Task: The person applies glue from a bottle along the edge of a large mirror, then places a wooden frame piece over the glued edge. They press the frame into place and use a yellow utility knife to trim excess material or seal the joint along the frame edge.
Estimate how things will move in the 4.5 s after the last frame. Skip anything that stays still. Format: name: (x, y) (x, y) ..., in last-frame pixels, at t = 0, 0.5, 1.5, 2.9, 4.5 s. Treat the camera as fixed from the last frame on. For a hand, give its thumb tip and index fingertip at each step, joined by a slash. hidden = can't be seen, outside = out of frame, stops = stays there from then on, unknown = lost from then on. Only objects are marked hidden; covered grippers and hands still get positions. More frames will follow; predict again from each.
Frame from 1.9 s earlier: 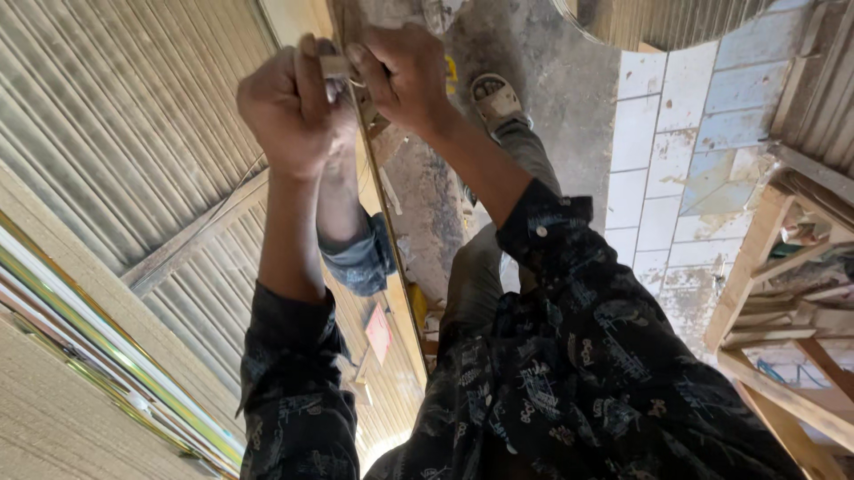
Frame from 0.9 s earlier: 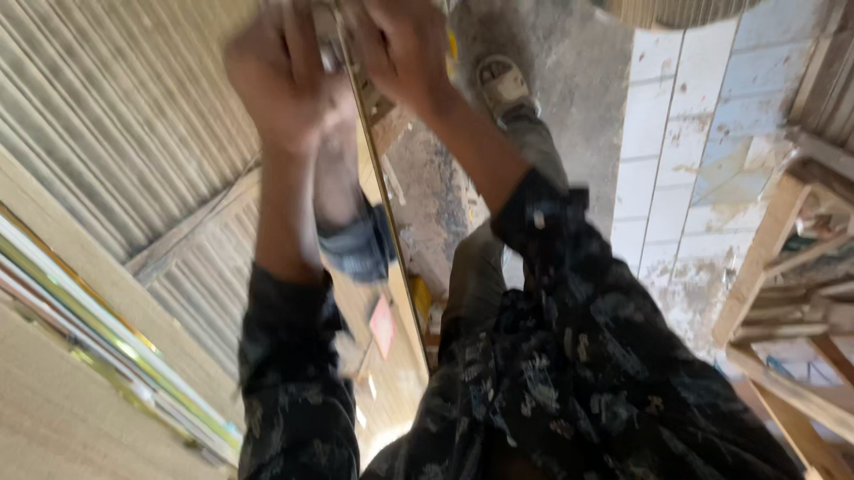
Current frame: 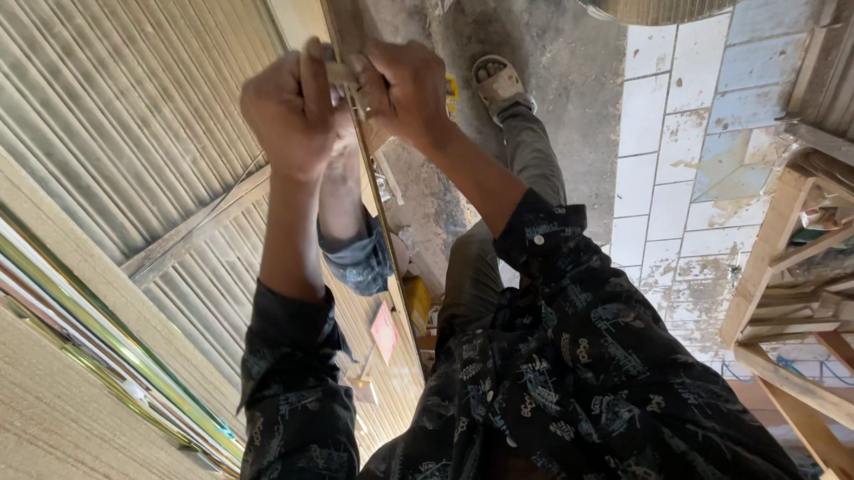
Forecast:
yellow utility knife: (380, 80) (379, 48) (383, 50) (369, 40) (443, 38)
left hand: (302, 24)/(323, 57) (286, 8)/(305, 45) (287, 14)/(318, 45) (266, 6)/(287, 52) outside/(282, 32)
right hand: (353, 35)/(364, 49) (347, 17)/(357, 26) (348, 29)/(361, 36) (335, 13)/(340, 14) unknown

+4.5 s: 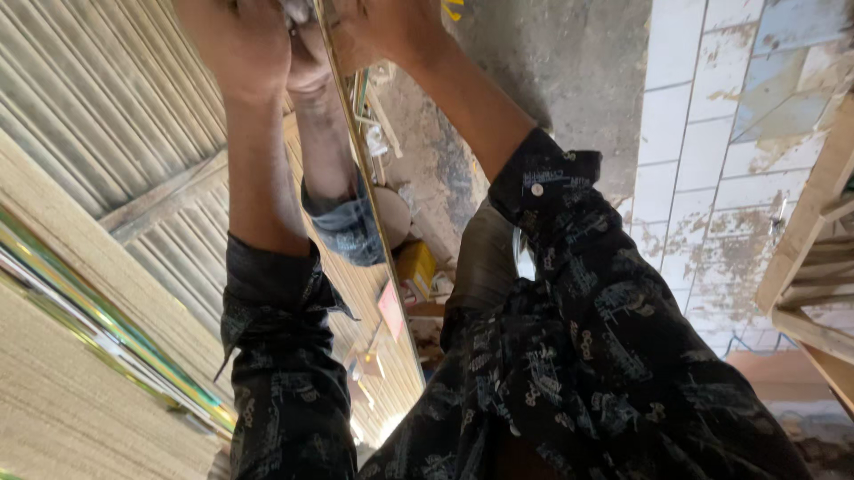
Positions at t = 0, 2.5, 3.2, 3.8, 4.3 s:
yellow utility knife: (447, 7) (361, 26) (349, 70) (370, 61) (358, 180)
left hand: outside/(274, 6) outside/(264, 39) (242, 15)/(276, 54) (238, 49)/(250, 52) (399, 334)/(358, 315)

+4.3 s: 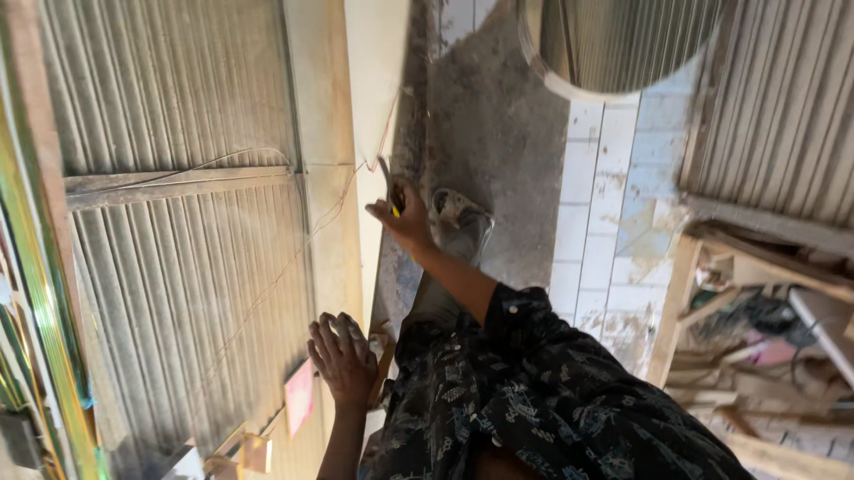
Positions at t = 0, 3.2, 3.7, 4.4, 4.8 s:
yellow utility knife: (392, 195) (424, 100) (421, 104) (383, 151) (389, 167)
left hand: (368, 342)/(341, 315) (348, 66)/(349, 99) (352, 73)/(345, 108) (344, 120)/(344, 151) (347, 138)/(343, 169)
right hand: (372, 189)/(384, 177) (373, 87)/(379, 102) unknown

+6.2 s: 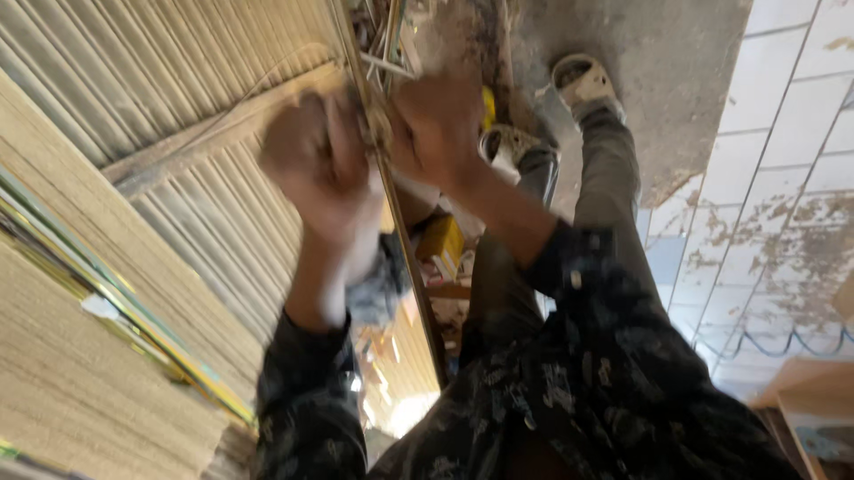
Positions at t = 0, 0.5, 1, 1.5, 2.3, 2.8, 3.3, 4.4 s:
yellow utility knife: (424, 117) (434, 143) (446, 208) (428, 166) (436, 204) (552, 30) outside (699, 220)
left hand: (334, 86)/(340, 153) (350, 133)/(368, 185) (375, 179)/(384, 197) (373, 189)/(376, 233) (405, 253)/(378, 241) (436, 255)/(437, 201) (446, 238)/(439, 196) (625, 328)/(631, 293)
right hand: (384, 103)/(407, 114) (391, 146)/(410, 160) (395, 194)/(414, 190) (398, 197)/(421, 203) (433, 173)/(443, 178) (528, 16)/outside outside (648, 242)/(785, 154)

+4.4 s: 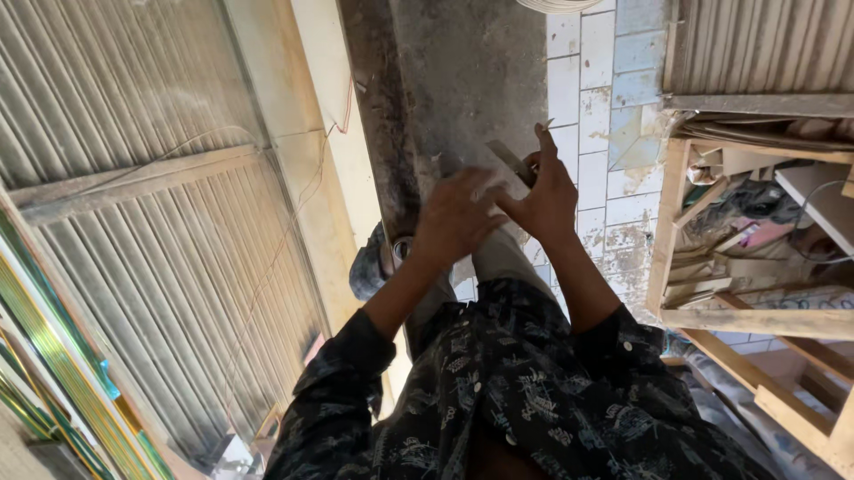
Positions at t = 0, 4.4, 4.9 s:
yellow utility knife: (523, 171) (344, 122) (360, 113)
left hand: (498, 214)/(495, 182) (323, 97)/(314, 128) (312, 97)/(302, 128)

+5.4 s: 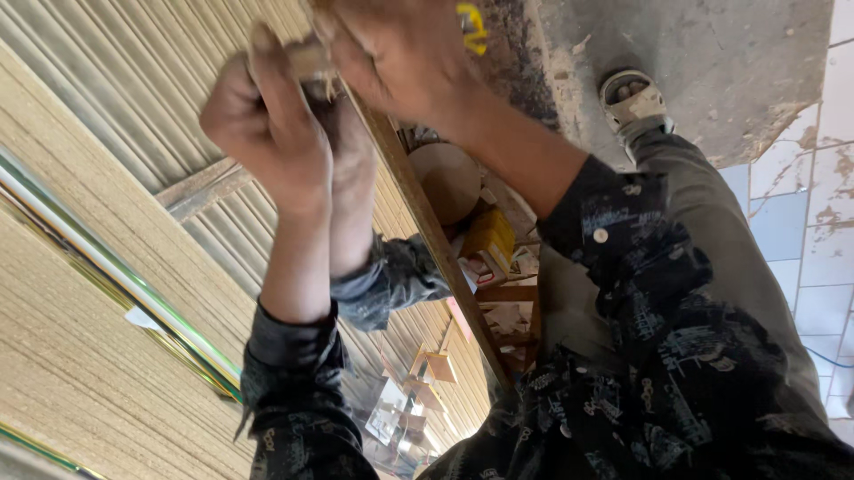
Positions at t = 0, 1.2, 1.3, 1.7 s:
yellow utility knife: (380, 44) (388, 27) (394, 59) (396, 67)
left hand: (254, 29)/(287, 93) (268, 27)/(294, 88) (270, 28)/(297, 87) (284, 45)/(313, 90)

